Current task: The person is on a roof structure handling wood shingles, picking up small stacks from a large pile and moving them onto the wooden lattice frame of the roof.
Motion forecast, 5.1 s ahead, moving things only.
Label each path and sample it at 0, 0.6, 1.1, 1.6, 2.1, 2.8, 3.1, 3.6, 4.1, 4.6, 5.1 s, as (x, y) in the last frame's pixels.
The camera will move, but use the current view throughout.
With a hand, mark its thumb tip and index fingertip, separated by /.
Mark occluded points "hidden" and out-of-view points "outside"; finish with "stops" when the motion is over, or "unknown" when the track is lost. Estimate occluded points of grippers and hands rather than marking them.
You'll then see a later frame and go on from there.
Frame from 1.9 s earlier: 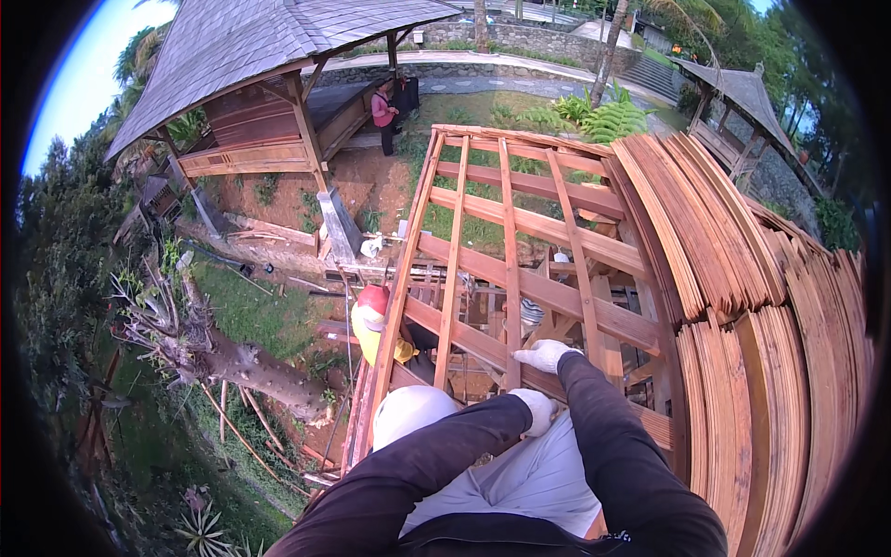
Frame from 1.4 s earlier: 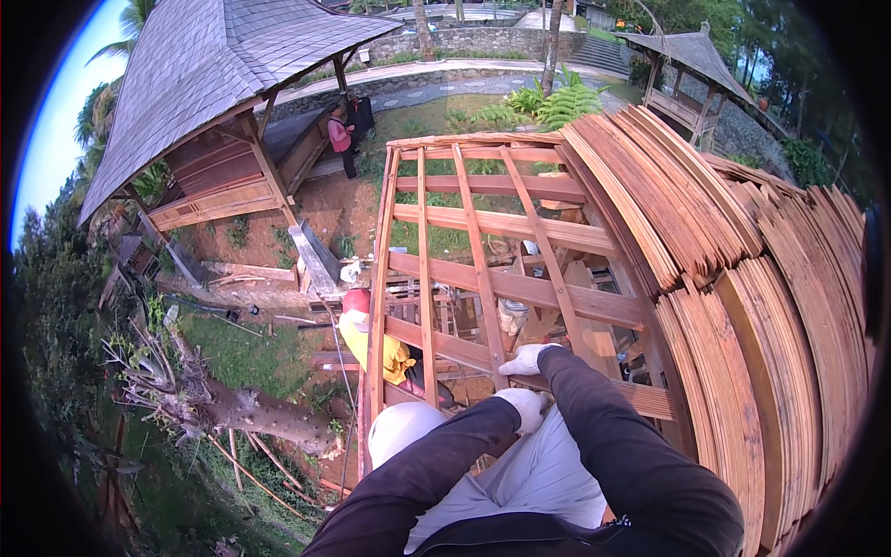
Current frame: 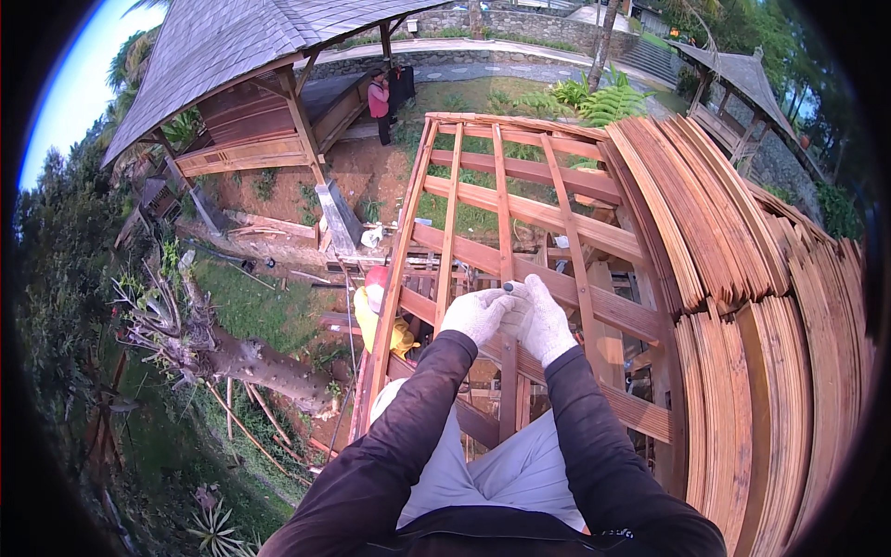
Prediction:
left hand: (509, 302)/(505, 296) (496, 295)/(496, 285) (506, 308)/(498, 307) (495, 301)/(488, 305) (502, 290)/(512, 297) (511, 295)/(514, 304) (511, 294)/(517, 305) (532, 309)/(531, 323) (561, 408)/(554, 406) (549, 405)/(543, 401) (546, 411)/(538, 407)
right hand: (534, 278)/(510, 287) (535, 282)/(504, 285) (518, 297)/(499, 300) (515, 306)/(505, 306) (503, 305)/(508, 298) (514, 308)/(513, 299) (514, 308)/(512, 304) (524, 298)/(519, 296) (546, 293)/(534, 291) (527, 304)/(514, 301) (526, 295)/(513, 297)

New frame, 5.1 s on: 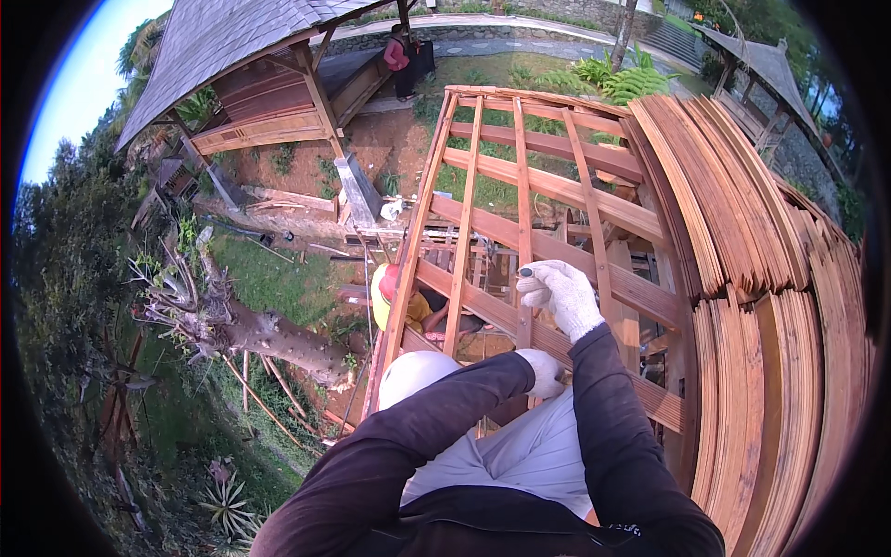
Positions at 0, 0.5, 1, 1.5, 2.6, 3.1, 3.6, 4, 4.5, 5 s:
right hand: (543, 269)/(530, 271) (529, 281)/(516, 270) (533, 278)/(517, 284) (544, 261)/(529, 281) (546, 261)/(534, 276) (551, 260)/(538, 270) (532, 274)/(530, 280) (528, 280)/(528, 283) (525, 286)/(527, 287) (515, 303)/(521, 302)

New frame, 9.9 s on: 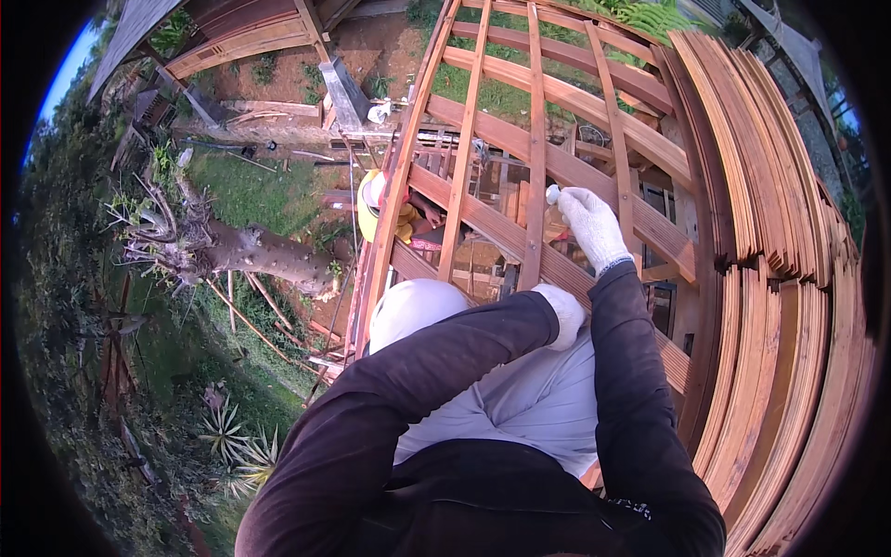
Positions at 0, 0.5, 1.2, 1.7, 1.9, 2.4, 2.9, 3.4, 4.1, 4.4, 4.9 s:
left hand: (565, 333)/(564, 326) (569, 330)/(559, 321) (563, 320)/(547, 306) (563, 274)/(562, 244) (568, 263)/(565, 226) (643, 262)/(653, 221) (807, 391)/(831, 377) (828, 403)/(834, 391) (826, 408)/(829, 403) (822, 378)/(824, 371) (732, 324)/(727, 312)
right hand: (563, 198)/(563, 198) (518, 232)/(525, 223) (517, 234)/(524, 225) (580, 183)/(588, 171) (755, 164)/(760, 156) unknown

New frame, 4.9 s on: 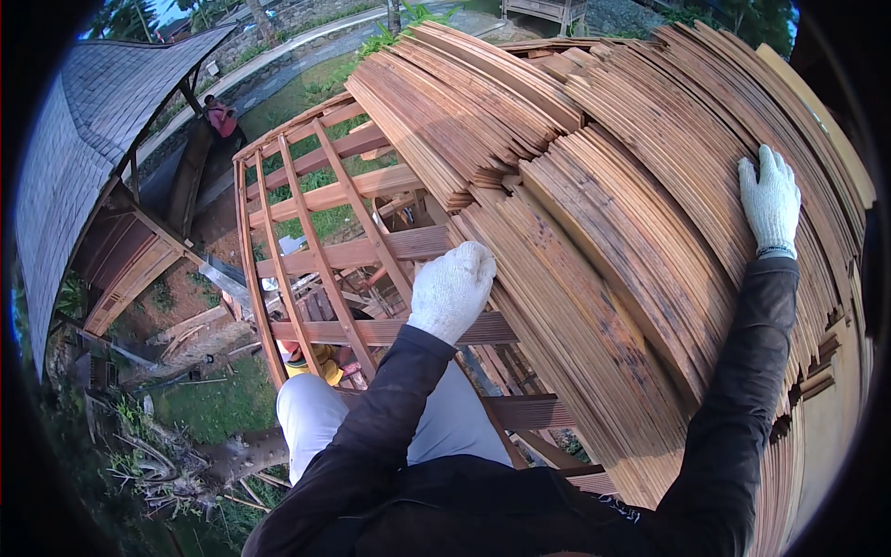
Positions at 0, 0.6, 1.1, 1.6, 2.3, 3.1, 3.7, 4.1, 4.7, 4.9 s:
left hand: (489, 262)/(480, 258) (490, 274)/(490, 268) (493, 272)/(492, 266) (488, 292)/(485, 289) (500, 307)/(505, 314) (511, 305)/(518, 310) stops

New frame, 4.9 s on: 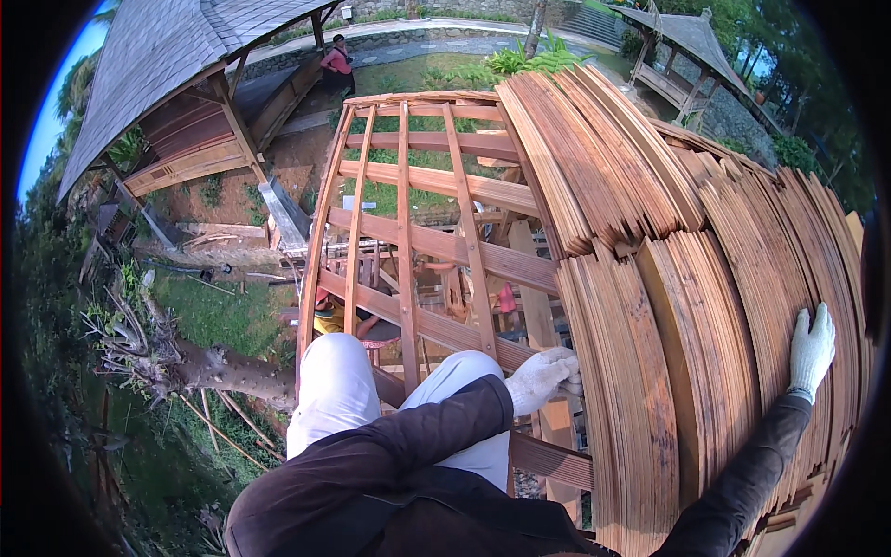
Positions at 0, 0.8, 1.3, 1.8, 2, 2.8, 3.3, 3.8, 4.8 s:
left hand: (576, 361)/(576, 367) (576, 364)/(579, 366) (576, 369)/(575, 369) (576, 367)/(576, 368) (572, 367)/(566, 366) (576, 371)/(575, 371) (577, 383)/(579, 379) (579, 383)/(581, 383) (586, 393)/(595, 384)

